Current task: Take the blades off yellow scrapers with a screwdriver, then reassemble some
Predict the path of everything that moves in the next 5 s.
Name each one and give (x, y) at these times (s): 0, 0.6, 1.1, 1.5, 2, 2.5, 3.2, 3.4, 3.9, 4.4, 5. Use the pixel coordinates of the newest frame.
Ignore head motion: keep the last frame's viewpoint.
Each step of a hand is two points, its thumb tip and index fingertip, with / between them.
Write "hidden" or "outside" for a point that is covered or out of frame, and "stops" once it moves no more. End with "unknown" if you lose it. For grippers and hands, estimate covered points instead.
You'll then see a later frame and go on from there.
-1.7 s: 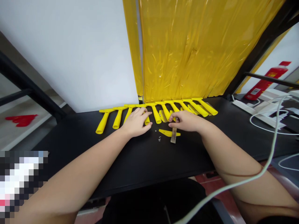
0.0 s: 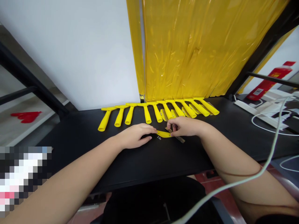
yellow scraper clamp plate: (164, 134) (163, 133) (161, 132) (159, 133) (159, 133) (159, 133) (156, 134) stops
metal scraper blade: (178, 137) (176, 138) (176, 141) (173, 144) (174, 144) (173, 144) (169, 146) stops
small silver screw: (160, 139) hidden hidden hidden (152, 130) hidden hidden hidden hidden (149, 133) hidden
left hand: (151, 138)/(159, 134) (158, 142)/(163, 141) (160, 143)/(164, 145) (152, 138)/(154, 142) (147, 132)/(150, 132) (149, 131)/(149, 135) (143, 134)/(143, 138) (145, 133)/(146, 136) (152, 135)/(157, 135) (139, 140)/(143, 135) (148, 137)/(150, 140)
right hand: (172, 136)/(169, 132) (170, 137)/(168, 132) (169, 138)/(167, 133) (166, 141)/(165, 135) (167, 140)/(166, 135) (167, 139)/(166, 135) (162, 143)/(162, 137) stops

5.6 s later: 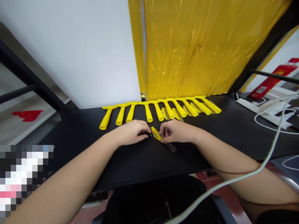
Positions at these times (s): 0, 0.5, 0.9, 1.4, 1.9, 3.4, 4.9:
yellow scraper clamp plate: (156, 134) (156, 134) (157, 134) (159, 136) (161, 138) (162, 138) (154, 116)
metal scraper blade: (170, 146) (170, 146) (170, 146) (171, 145) (171, 138) (162, 133) (156, 116)
left hand: (147, 135)/(151, 135) (148, 136)/(150, 137) (152, 136)/(152, 136) (156, 138)/(158, 134) (156, 137)/(158, 136) (156, 135)/(160, 135) (150, 125)/(154, 119)
right hand: (163, 143)/(162, 136) (163, 143)/(163, 136) (163, 143)/(163, 137) (164, 142)/(163, 136) (169, 136)/(166, 132) (166, 143)/(161, 141) (157, 122)/(158, 125)

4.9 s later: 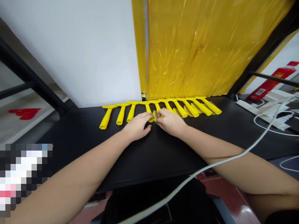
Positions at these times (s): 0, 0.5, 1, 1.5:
left hand: (151, 125)/(155, 118) (150, 125)/(155, 118) (155, 123)/(158, 118) (153, 118)/(155, 115)
right hand: (158, 122)/(159, 125) (161, 120)/(158, 116) (172, 112)/(171, 109) (172, 112)/(169, 109)

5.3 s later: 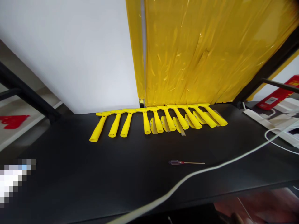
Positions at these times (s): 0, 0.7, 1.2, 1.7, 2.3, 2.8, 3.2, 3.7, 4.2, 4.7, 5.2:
small screwdriver: (183, 162) (183, 162) (183, 162) (183, 162) (183, 162) (181, 171) (177, 152) (171, 128) (179, 131) (180, 124) (175, 129)
yellow scraper: (127, 123) (127, 123) (127, 123) (127, 123) (127, 123) (127, 123) (127, 123) (127, 123) (119, 126) (162, 154) (163, 153)

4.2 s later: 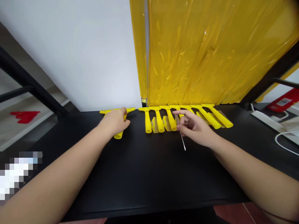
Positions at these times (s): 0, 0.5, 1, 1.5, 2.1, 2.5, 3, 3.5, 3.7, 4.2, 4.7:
small screwdriver: (180, 131) (181, 124) (176, 128) (176, 133) stops
yellow scraper: (121, 124) (162, 154) stops
left hand: (127, 121)/(125, 115) (147, 160)/(167, 150) (156, 158)/(169, 155) (156, 157)/(173, 156) (157, 158)/(174, 157) (156, 157)/(172, 156) stops
right hand: (176, 127)/(173, 113) (181, 120)/(183, 109) (176, 126)/(178, 115) (177, 130)/(180, 124) (180, 119)/(181, 122) (173, 114)/(172, 124) (179, 116)/(175, 127) (179, 117)/(173, 126) (180, 117)/(178, 123) stops

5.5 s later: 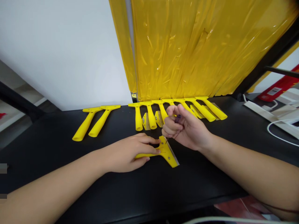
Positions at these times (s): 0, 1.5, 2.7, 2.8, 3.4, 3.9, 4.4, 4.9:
small screwdriver: (173, 126) (174, 149) (182, 142) (182, 143) (180, 142) stops
right hand: (176, 104)/(173, 118) (177, 142)/(182, 143) (184, 124)/(181, 143) (187, 124)/(180, 137) (186, 129)/(179, 136) (185, 129)/(180, 136) (188, 130)/(179, 135) (186, 129)/(182, 139)

